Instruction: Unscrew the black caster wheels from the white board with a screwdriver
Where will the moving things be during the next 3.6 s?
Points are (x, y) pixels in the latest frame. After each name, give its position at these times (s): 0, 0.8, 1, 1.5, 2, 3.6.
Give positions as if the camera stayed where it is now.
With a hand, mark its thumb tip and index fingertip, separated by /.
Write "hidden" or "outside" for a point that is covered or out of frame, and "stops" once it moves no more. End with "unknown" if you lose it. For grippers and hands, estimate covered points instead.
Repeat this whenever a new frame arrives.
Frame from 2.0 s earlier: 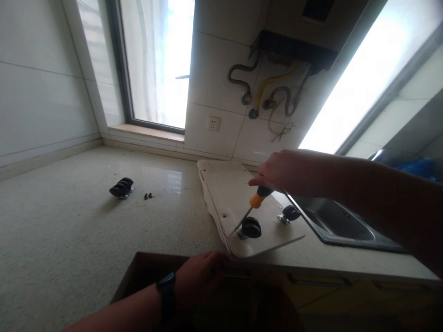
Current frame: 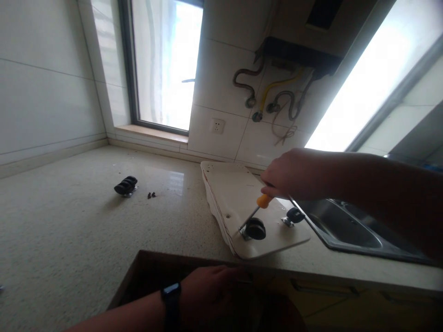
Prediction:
orange and black screwdriver: (264, 200) (266, 200) (263, 199) (259, 198) (257, 198) (250, 207)
left hand: (225, 297)/(246, 271) (227, 299)/(246, 283) (227, 300)/(243, 287) (227, 300)/(243, 292) (225, 300)/(241, 292) (211, 232)/(212, 242)
right hand: (265, 189)/(278, 189) (281, 191)/(271, 193) (277, 186)/(268, 193) (264, 189)/(266, 191) (261, 189)/(265, 192) (257, 206)/(256, 204)

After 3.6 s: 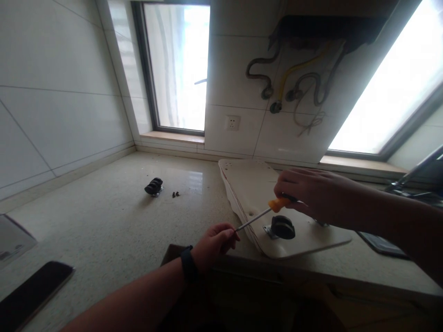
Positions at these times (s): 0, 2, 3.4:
orange and black screwdriver: (276, 205) (321, 200) (370, 238)
white board: (267, 203) (267, 203) (276, 203)
left hand: (235, 231)/(237, 240) (196, 193)/(200, 196) (239, 243)/(242, 241)
right hand: (284, 203)/(282, 201) (330, 211)/(326, 207) (348, 231)/(353, 241)

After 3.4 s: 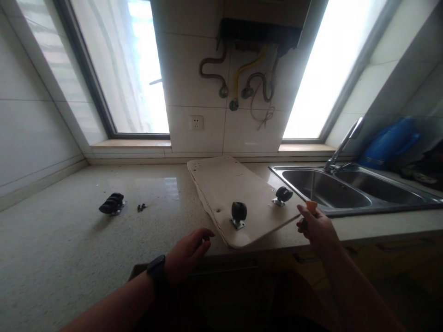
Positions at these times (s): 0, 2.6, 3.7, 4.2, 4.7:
orange and black screwdriver: (311, 207) hidden (316, 234) (300, 219) (277, 200)
white board: (239, 195) (240, 206) stops
black caster wheel: (239, 213) (218, 221) (213, 222) stops
left hand: (208, 242)/(213, 239) (213, 248)/(226, 225) (207, 240)/(217, 214) (195, 229)/(199, 209) (199, 257)/(197, 212)

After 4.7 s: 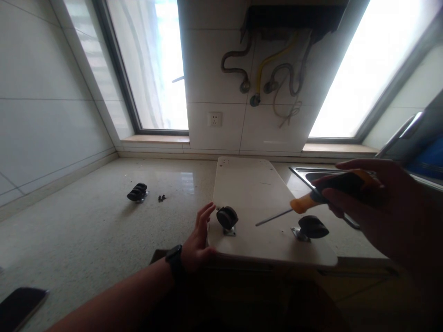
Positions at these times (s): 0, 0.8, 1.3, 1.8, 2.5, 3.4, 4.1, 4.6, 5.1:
orange and black screwdriver: (305, 203) (256, 190) (258, 195) (254, 194) (250, 197) (251, 194) (252, 188) (249, 191) (246, 187)
black caster wheel: (227, 219) (227, 218) (226, 220) (227, 219) (224, 214) (223, 214) (223, 214) (223, 215) (221, 209)
left hand: (215, 252)/(214, 208) (218, 263)/(216, 210) (218, 259)/(214, 216) (217, 260)/(214, 214) (215, 245)/(214, 210) (215, 247)/(212, 211) (215, 246)/(211, 211) (215, 244)/(212, 212) (217, 251)/(209, 209)
right hand: (318, 187)/(334, 167) (262, 177)/(269, 160) (263, 179)/(268, 163) (258, 178)/(260, 162) (259, 193)/(254, 178) (251, 180)/(258, 169) (242, 171)/(263, 163) (242, 181)/(255, 165) (239, 174)/(253, 167)

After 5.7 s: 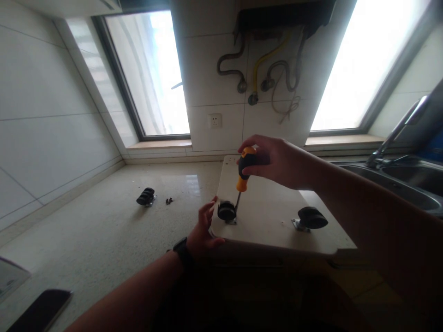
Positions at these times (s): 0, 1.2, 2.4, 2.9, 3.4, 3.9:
orange and black screwdriver: (242, 183) (233, 173) (232, 171) stops
white board: (267, 203) (261, 196) stops
left hand: (225, 245)/(213, 203) (218, 225)/(212, 195) (237, 186)/(233, 190) (241, 186)/(239, 181) (239, 181)/(235, 183) (239, 184)/(230, 185)
right hand: (241, 173)/(239, 154) (235, 160)/(220, 147) (230, 152)/(230, 143) (237, 158)/(229, 138) (237, 150)/(231, 136) (234, 155)/(225, 141)

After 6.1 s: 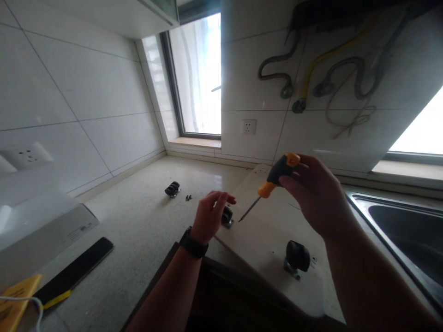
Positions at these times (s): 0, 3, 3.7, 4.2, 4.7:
orange and black screwdriver: (268, 187) (341, 239) (339, 239) (338, 240) hidden
black caster wheel: (226, 217) (226, 217) (202, 199) (167, 197) (164, 197)
left hand: (227, 193)/(235, 200) (213, 216)/(215, 200) (201, 205)/(200, 192) (169, 200)/(165, 193) (167, 200)/(158, 192)
right hand: (279, 178)/(285, 161) (359, 247)/(363, 242) (354, 246)/(361, 244) (355, 247)/(360, 243) unknown

